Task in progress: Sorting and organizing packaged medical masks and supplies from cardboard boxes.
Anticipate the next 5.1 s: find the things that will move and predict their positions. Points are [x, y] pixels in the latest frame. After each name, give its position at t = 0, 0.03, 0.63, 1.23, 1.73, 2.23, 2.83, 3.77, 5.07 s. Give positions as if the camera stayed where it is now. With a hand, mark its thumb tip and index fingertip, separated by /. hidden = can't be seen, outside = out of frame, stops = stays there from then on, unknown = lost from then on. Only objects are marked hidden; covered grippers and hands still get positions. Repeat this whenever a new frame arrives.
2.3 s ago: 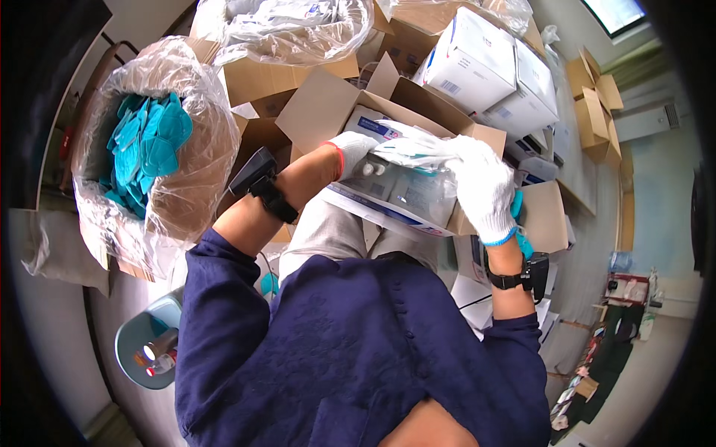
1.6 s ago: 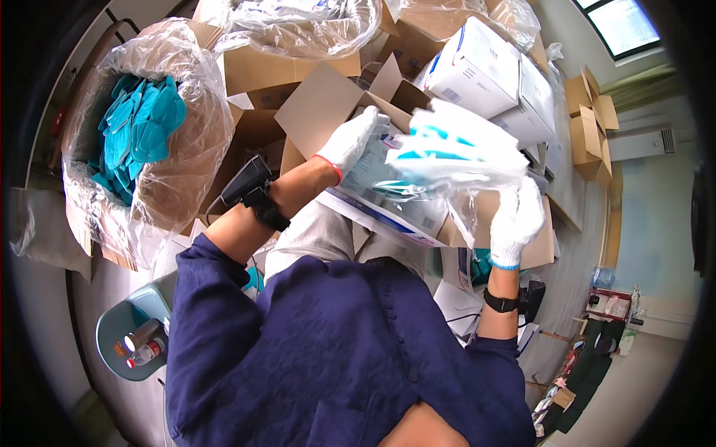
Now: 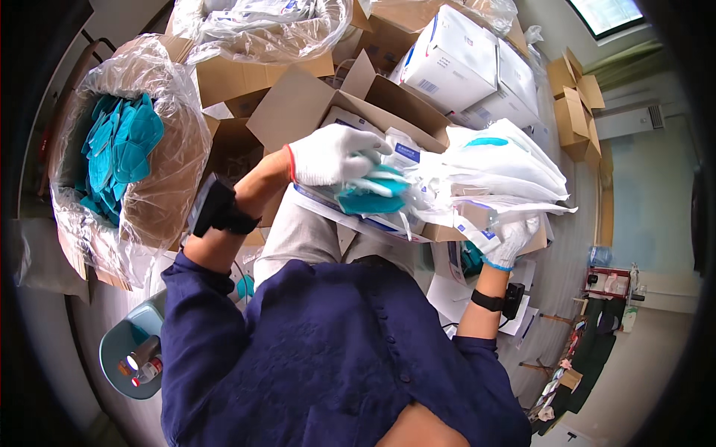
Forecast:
bunch of white mask packets: [492, 179] [492, 179] [474, 187] [510, 180] [501, 186] [518, 216] [524, 276] [544, 224] outside
bunch of teal masks: [373, 192] [374, 194] [354, 187] [382, 197] [410, 179] [378, 100] [458, 55] [398, 124] [398, 124]
left hand: [369, 153]/[384, 142] [375, 161]/[386, 151] [443, 157]/[447, 140] [355, 225]/[381, 177] [398, 168]/[413, 169] [379, 94]/[384, 69] [480, 57]/[471, 45] [436, 137]/[448, 93] outside
right hand: [524, 202]/[527, 186] [524, 204]/[526, 187] [508, 200]/[505, 183] [521, 210]/[512, 206] [491, 217]/[490, 209] [491, 233]/[503, 227] [504, 273]/[503, 273] [521, 244]/[521, 235] [414, 155]/[403, 152]

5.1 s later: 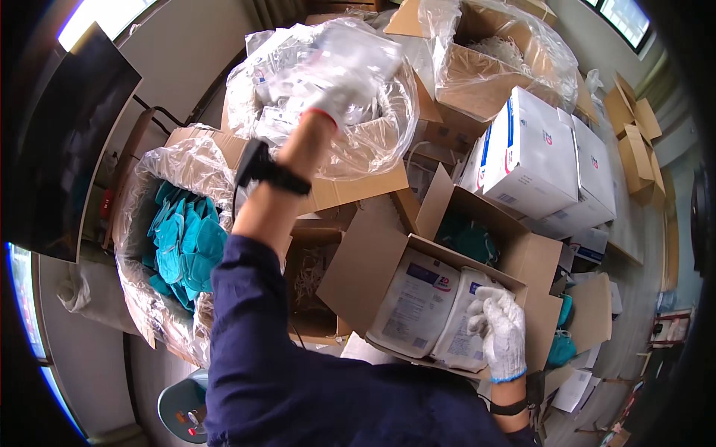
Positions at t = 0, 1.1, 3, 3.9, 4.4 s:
bunch of white mask packets: [464, 318] [474, 313] [513, 307] [445, 356] [446, 354]
left hand: [343, 80]/[341, 75] [476, 296]/[465, 282] [486, 380]/[503, 389] [469, 311]/[479, 299] [466, 304]/[465, 302]
right hand: [490, 300]/[480, 293] [500, 322]/[505, 314] [513, 271]/[512, 268] [487, 318]/[490, 308] [484, 298]/[482, 297]

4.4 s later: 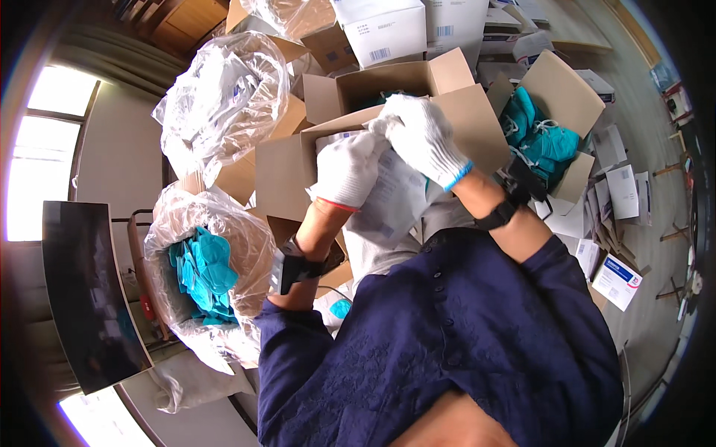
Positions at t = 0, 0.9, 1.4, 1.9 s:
bunch of white mask packets: [389, 196] [386, 196] [387, 187] [405, 204]
left hand: [376, 145]/[375, 145] [368, 155]/[366, 146] [379, 152]/[374, 149] [367, 184]/[362, 178]
right hand: [377, 127]/[379, 129] [376, 117]/[369, 118] [372, 114]/[381, 113] [393, 122]/[405, 122]

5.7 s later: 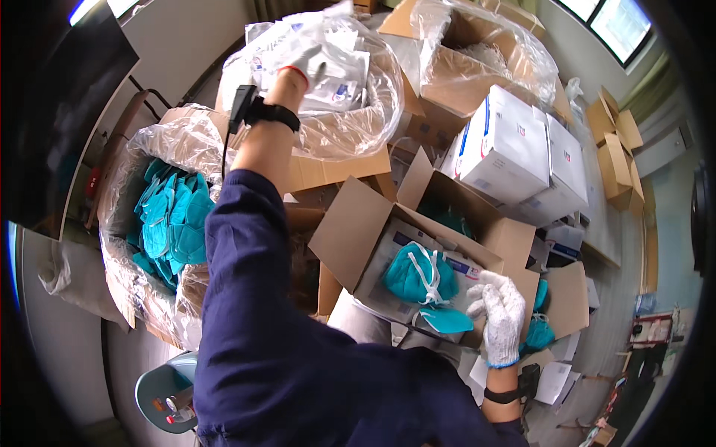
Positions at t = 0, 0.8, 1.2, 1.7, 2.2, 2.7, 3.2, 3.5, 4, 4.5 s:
bunch of teal masks: [423, 282] [416, 305] [419, 316] [514, 211] [478, 268] stops
bunch of white mask packets: [392, 257] [392, 257] [392, 257] [392, 257] [396, 265] [401, 253] [461, 302] [443, 322] stops
left hand: [326, 46]/[319, 46] [409, 296]/[415, 259] [422, 291]/[422, 277] [409, 299]/[401, 244] [394, 277]/[384, 244] [382, 257]/[374, 244] [426, 323]/[461, 297] [429, 297]/[447, 276] [428, 292]/[434, 285] [438, 297]/[440, 296]
right hand: [490, 288]/[485, 276] [430, 337]/[445, 261] [435, 334]/[437, 302] [511, 226]/[533, 197] [472, 270]/[477, 243] [467, 285]/[480, 263] [465, 275]/[465, 261] [444, 295]/[449, 272] [448, 299]/[458, 286] [455, 265]/[453, 264]

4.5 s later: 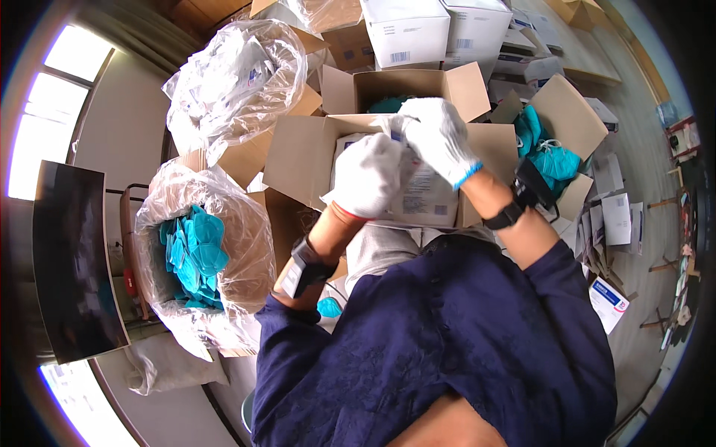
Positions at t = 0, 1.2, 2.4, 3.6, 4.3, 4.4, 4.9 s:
bunch of white mask packets: [392, 168] [419, 176] [409, 170] [443, 175] [381, 160] [392, 133] [471, 111]
left hand: [400, 155]/[400, 154] [408, 153]/[401, 147] [396, 147]/[393, 142] [418, 214]/[410, 206] [359, 113]/[370, 123] [363, 118]/[374, 130] [395, 77]/[422, 90]
right hand: [399, 121]/[401, 123] [424, 119]/[426, 107] [437, 89]/[418, 92] [401, 116]/[412, 115] [422, 177]/[396, 124] [413, 181]/[392, 157] [481, 152]/[489, 134]

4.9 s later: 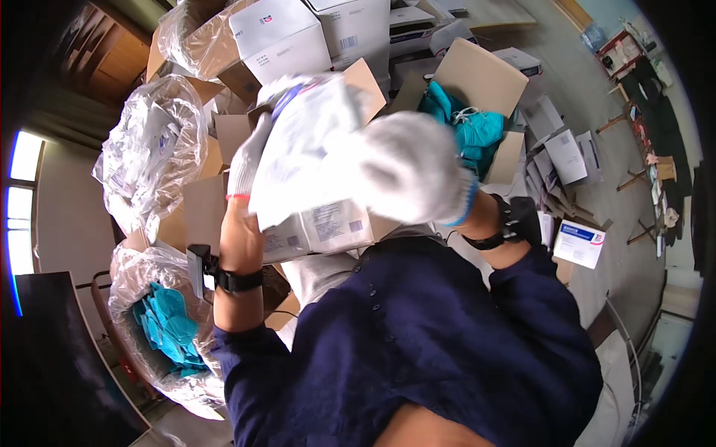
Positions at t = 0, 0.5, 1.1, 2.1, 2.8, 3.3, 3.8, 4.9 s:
bunch of white mask packets: [308, 151] [479, 109] [496, 98] [338, 74] [121, 139] [134, 164] stops
bunch of white mask packets: [338, 223] [338, 223] [338, 223] [338, 223] [338, 223] [338, 223] [330, 204] [275, 199]
left hand: [262, 119]/[296, 120] [308, 144]/[321, 151] [313, 155]/[324, 161] [401, 154]/[369, 124] [120, 134]/[129, 134] [300, 181]/[287, 171] [334, 199]/[313, 162] [290, 204]/[278, 166]
right hand: [351, 178]/[348, 159] [515, 109]/[517, 104] [543, 96]/[541, 94] [437, 94]/[431, 96] [360, 154]/[354, 157] [341, 160]/[338, 155] [347, 164]/[344, 157] [338, 170]/[337, 139]

